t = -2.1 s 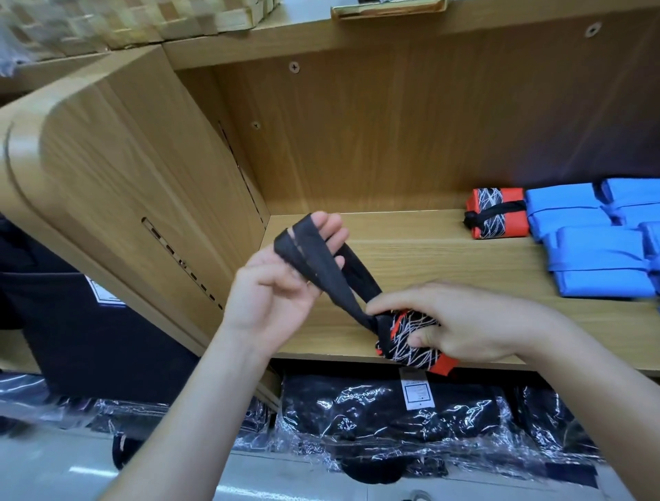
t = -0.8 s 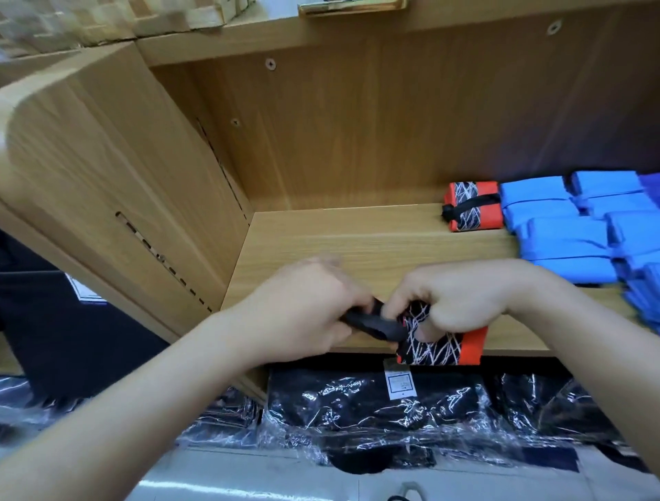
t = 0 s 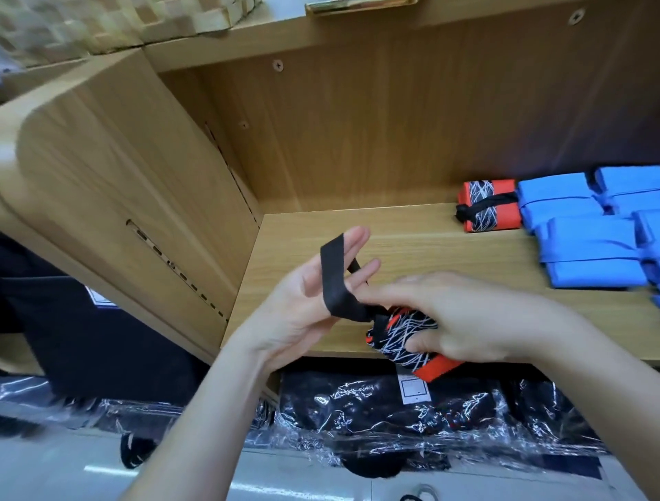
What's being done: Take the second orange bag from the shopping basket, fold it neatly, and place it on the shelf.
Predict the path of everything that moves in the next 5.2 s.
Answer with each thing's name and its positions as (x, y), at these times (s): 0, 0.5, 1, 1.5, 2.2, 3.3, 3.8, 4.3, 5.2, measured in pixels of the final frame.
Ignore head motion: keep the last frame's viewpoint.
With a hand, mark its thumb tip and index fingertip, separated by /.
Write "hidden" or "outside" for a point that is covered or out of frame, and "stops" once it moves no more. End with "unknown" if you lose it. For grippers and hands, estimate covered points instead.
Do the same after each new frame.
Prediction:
orange tote bag with black patterned band: (410, 344) (409, 323) (414, 340) (398, 343) (428, 333) (433, 295) (431, 270) (428, 272) (486, 281)
left hand: (370, 295)/(369, 235) (302, 282)/(305, 247) (327, 309)/(356, 278) (360, 298)/(366, 247) (354, 311)/(339, 311) (417, 321)/(413, 298) (443, 306)/(440, 298) (420, 270)/(393, 245) (498, 295)/(477, 257)
right hand: (397, 345)/(338, 289) (396, 321)/(359, 290) (391, 333)/(361, 283) (389, 341)/(336, 290) (410, 331)/(388, 297) (426, 263)/(436, 244) (453, 240)/(470, 220) (419, 262)/(431, 216) (482, 289)/(489, 250)

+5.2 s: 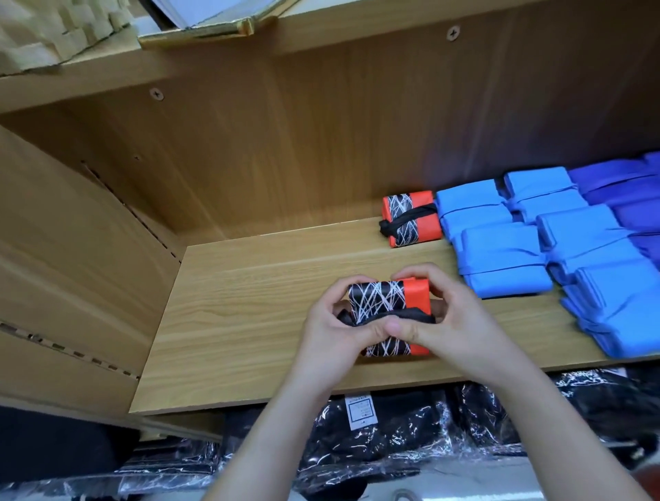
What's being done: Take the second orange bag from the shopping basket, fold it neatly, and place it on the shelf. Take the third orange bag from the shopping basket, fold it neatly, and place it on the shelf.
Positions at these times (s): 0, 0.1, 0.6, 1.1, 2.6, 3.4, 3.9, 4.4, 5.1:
orange tote bag with black patterned band: (390, 313) (401, 311) (421, 262) (425, 256) hidden hidden hidden hidden (424, 263)
left hand: (404, 325)/(383, 286) (413, 318)/(392, 280) (423, 289)/(402, 233) (418, 278)/(392, 221) outside outside outside outside unknown
right hand: (380, 327)/(390, 280) (396, 314)/(403, 278) (486, 271)/(489, 237) (509, 308)/(500, 270) outside outside outside outside unknown

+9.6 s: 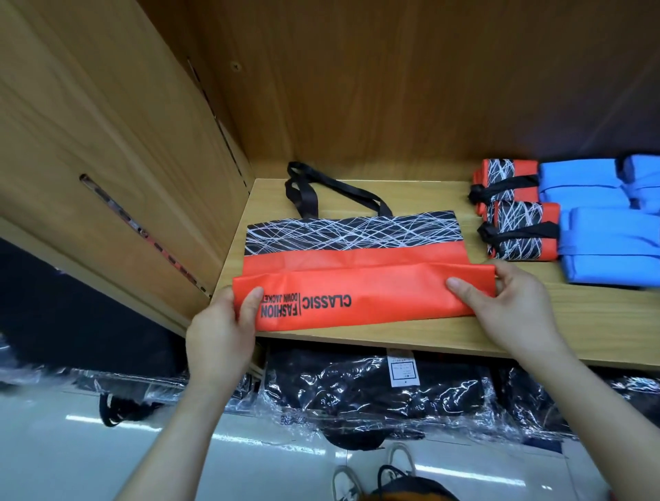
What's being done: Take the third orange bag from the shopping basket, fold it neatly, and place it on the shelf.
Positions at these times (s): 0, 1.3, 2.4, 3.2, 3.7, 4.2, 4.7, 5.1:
orange tote bag with black patterned band: (359, 274) (359, 283) (356, 288) (350, 321) (349, 253) (343, 262) (340, 270) (352, 297)
left hand: (255, 288)/(247, 307) (250, 326)/(265, 309) (243, 368)/(283, 311) (311, 358)/(335, 309) (336, 285)/(317, 281) (269, 304)/(268, 287) (354, 338)/(336, 287) (314, 344)/(350, 307)
right hand: (447, 280)/(461, 279) (455, 332)/(436, 297) (427, 264)/(444, 208) (380, 357)/(347, 307) (360, 285)/(377, 262) (363, 283)/(355, 263) (360, 298)/(354, 285) (343, 294)/(334, 240)

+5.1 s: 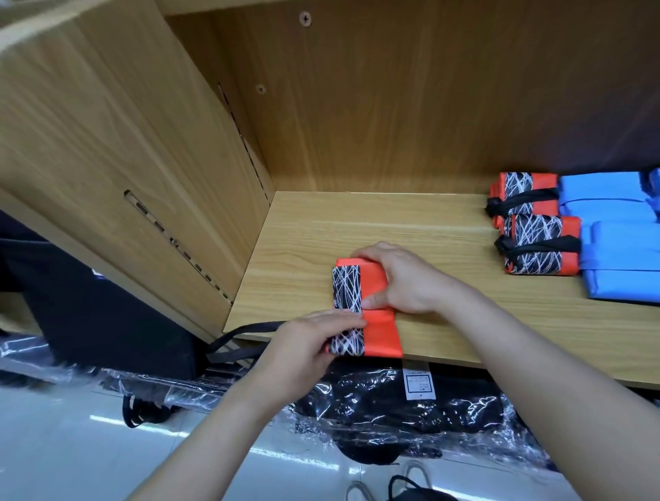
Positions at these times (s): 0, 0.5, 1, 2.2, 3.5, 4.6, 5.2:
orange tote bag with black patterned band: (367, 308) (362, 293) (370, 288) (422, 297) (455, 302) (422, 332) (483, 338)
left hand: (329, 353)/(365, 317) (353, 292)/(333, 257) (363, 298)/(354, 268) (373, 312)/(372, 272) (342, 367)/(325, 357) (330, 252)/(350, 242) (363, 349)/(354, 348)
right hand: (359, 304)/(351, 252) (376, 273)/(356, 264) (353, 277)/(359, 246) (399, 262)/(431, 277) (421, 291)/(456, 277) (385, 320)/(364, 290) (440, 324)/(416, 317)

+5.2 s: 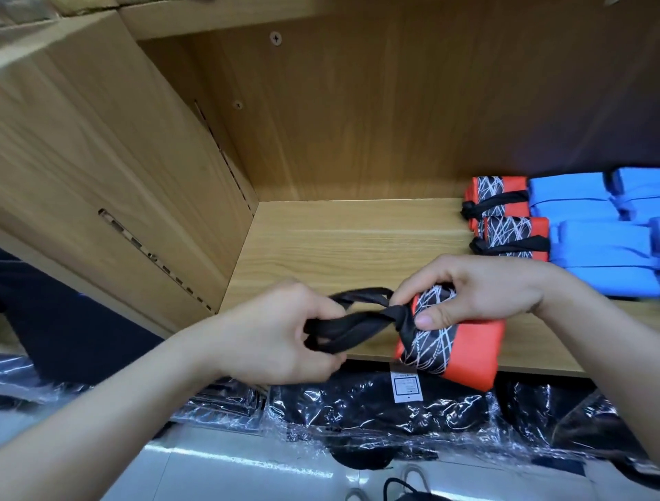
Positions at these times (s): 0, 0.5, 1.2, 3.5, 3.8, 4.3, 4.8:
orange tote bag with black patterned band: (451, 338) (419, 339) (392, 312) (399, 309) (408, 321) (415, 295) (417, 281)
left hand: (337, 354)/(329, 353) (359, 259)/(362, 199) (337, 249)/(354, 234) (359, 300)/(359, 265) (366, 303)/(398, 225) (394, 331)/(392, 273) (394, 303)/(396, 282)
right hand: (412, 326)/(389, 320) (400, 325)/(368, 245) (375, 305)/(378, 259) (386, 301)/(391, 255) (392, 316)/(382, 271) (412, 280)/(404, 242) (415, 253)/(427, 232)

